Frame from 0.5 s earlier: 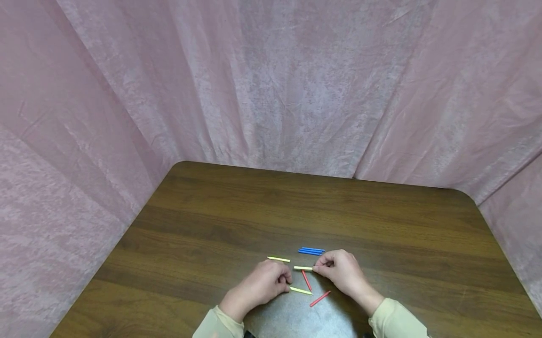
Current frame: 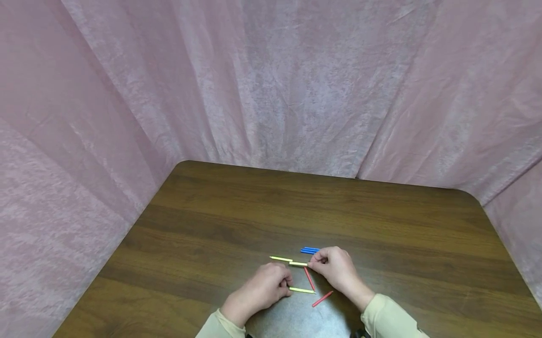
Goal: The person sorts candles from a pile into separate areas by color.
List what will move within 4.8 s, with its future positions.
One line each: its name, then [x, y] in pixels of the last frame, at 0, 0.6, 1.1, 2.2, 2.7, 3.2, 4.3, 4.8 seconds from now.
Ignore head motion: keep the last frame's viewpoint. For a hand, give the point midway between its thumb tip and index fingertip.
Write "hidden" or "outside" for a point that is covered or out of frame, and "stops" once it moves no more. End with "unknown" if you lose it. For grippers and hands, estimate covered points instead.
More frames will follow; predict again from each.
yellow candle: [299, 264] [290, 262] [286, 261] stops
yellow candle: [302, 290] [302, 290] [302, 290] [302, 290] [301, 292] [299, 291] [292, 280] [287, 273]
left hand: [287, 290] [288, 291] [287, 292] [286, 291] [286, 290] [283, 288] [277, 278] [272, 270]
right hand: [307, 264] [298, 262] [293, 262] [290, 263] [290, 264] [292, 263] [300, 269] [306, 273]

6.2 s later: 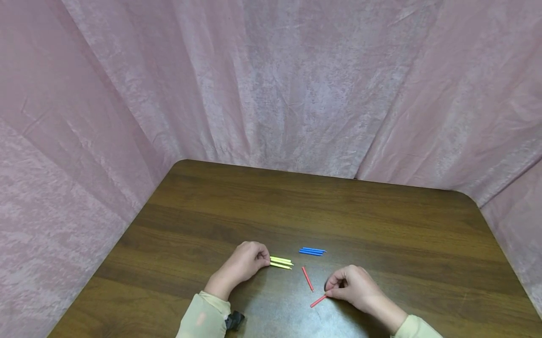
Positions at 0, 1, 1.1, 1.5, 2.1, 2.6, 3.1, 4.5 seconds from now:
red candle: [319, 300] [320, 300] [320, 300] [320, 298] [320, 294] [324, 288] [329, 281] [339, 266]
left hand: [265, 261] [266, 261] [266, 261] [268, 261] [279, 268] [290, 272] [295, 278] [301, 280]
right hand: [323, 291] [326, 297] [326, 297] [326, 295] [327, 293] [332, 288] [336, 282] [346, 269]

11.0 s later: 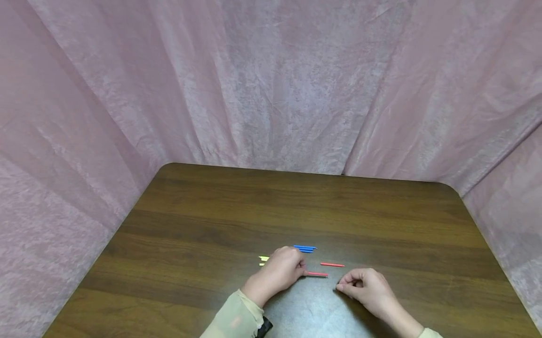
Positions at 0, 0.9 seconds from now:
red candle: [315, 274] [331, 271]
left hand: [302, 272] [315, 268]

